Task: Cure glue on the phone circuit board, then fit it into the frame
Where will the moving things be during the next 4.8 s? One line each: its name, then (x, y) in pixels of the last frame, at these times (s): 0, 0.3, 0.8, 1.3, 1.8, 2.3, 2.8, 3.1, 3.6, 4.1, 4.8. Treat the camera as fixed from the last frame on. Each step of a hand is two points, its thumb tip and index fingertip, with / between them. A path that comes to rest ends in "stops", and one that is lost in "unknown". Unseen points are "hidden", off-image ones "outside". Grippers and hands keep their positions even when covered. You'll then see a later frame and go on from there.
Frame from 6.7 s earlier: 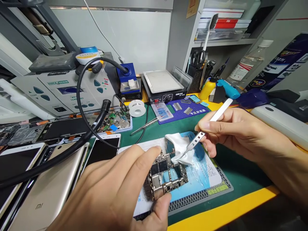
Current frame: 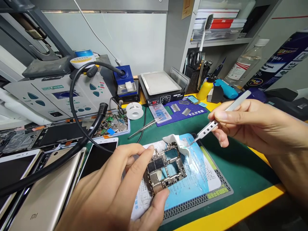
metal tweezers: (218, 121) (209, 130) (221, 132) (230, 129) (247, 126) (220, 133) (221, 135) (225, 131) (231, 135) (231, 128) (235, 132)
white cleaning cloth: (178, 145) (175, 152) (176, 152) (177, 150) (178, 146) (176, 150) stops
right hand: (214, 118)/(215, 126) (207, 132)/(199, 133) (214, 136)/(208, 132) (221, 136)/(216, 131) (225, 137)/(223, 132) (214, 142)/(206, 137) (213, 142)/(209, 140) (211, 139)/(208, 134) (213, 146)/(213, 141) (215, 132)/(215, 133) (213, 138)/(215, 135)

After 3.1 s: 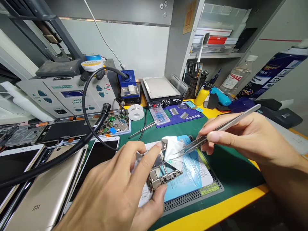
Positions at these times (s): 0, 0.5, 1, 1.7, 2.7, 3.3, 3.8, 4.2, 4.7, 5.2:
metal tweezers: (216, 132) (220, 135) (220, 130) (223, 133) (227, 133) (225, 135) (229, 138) (231, 133) (237, 116) (229, 119)
white cleaning cloth: (174, 151) (174, 151) (174, 151) (175, 150) (180, 151) (177, 153) (178, 153) (179, 149) (181, 142) (178, 143)
left hand: (154, 177)/(160, 147) (154, 175)/(156, 146) (155, 177)/(156, 146) (155, 176)/(156, 144) (149, 173)/(156, 149) (152, 171)/(157, 150) (154, 175)/(158, 146) (154, 176)/(155, 143) (153, 174)/(152, 141) (153, 172)/(154, 141)
right hand: (204, 139)/(202, 135) (206, 145)/(205, 140) (208, 133)/(208, 133) (206, 138)/(207, 135) (209, 138)/(215, 138) (208, 145)/(212, 143) (210, 149)/(212, 149) (214, 137)/(220, 139) (224, 117)/(225, 116) (214, 122)/(215, 122)

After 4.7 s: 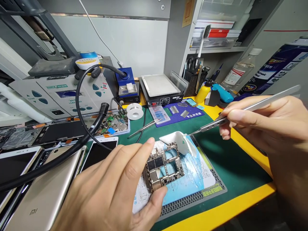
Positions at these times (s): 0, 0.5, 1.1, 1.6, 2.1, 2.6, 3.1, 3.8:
metal tweezers: (242, 113) (233, 117) (229, 122) (232, 118) (217, 130) (219, 129) (222, 127) (225, 130)
white cleaning cloth: (182, 142) (178, 143) (176, 143) (175, 147) (169, 149) (172, 150) (175, 150) (176, 152)
left hand: (152, 176)/(151, 142) (152, 174)/(152, 142) (153, 177)/(154, 144) (155, 179)/(149, 142) (154, 179)/(151, 141) (155, 179)/(152, 141) (155, 179)/(151, 140) (155, 178)/(157, 148)
right hand: (228, 115)/(228, 114) (216, 120)/(218, 120) (210, 128)/(210, 130) (211, 121)/(213, 126) (199, 134)/(198, 137) unknown

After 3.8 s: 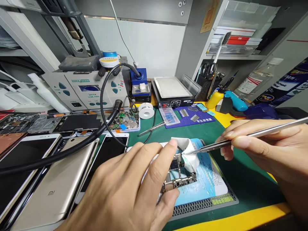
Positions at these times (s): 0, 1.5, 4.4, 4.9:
metal tweezers: (245, 137) (254, 145) hidden hidden
left hand: (168, 177)/(174, 147) (168, 176)/(178, 151) (166, 175)/(167, 140) (166, 176)/(166, 141)
right hand: (228, 138)/(227, 141) (230, 148)/(232, 150) unknown

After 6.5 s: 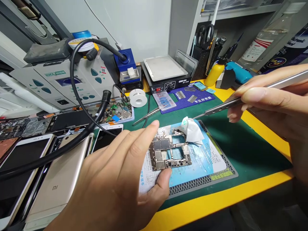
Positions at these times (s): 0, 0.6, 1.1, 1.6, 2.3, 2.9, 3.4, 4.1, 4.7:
phone circuit board: (170, 151) (168, 151) (167, 152) (168, 153) (167, 154) stops
metal tweezers: (251, 96) (241, 139) (233, 145) (233, 147) (233, 147) (233, 147) (237, 139) (234, 146) (235, 149)
white cleaning cloth: (193, 131) (190, 148) (186, 148) (186, 148) (183, 149) (185, 149) (187, 148) (183, 149) (183, 150)
left hand: (158, 162)/(156, 123) (159, 164)/(155, 126) (165, 167)/(156, 126) (165, 168)/(155, 128) (166, 167)/(157, 131) (162, 166)/(154, 132) stops
right hand: (240, 94)/(241, 92) (230, 143)/(231, 136) (220, 149)/(222, 148) (225, 151)/(222, 148) (221, 151)/(222, 153) (223, 152)/(223, 154) (227, 141)/(229, 138) (221, 154)/(218, 156) (221, 154)/(219, 156)

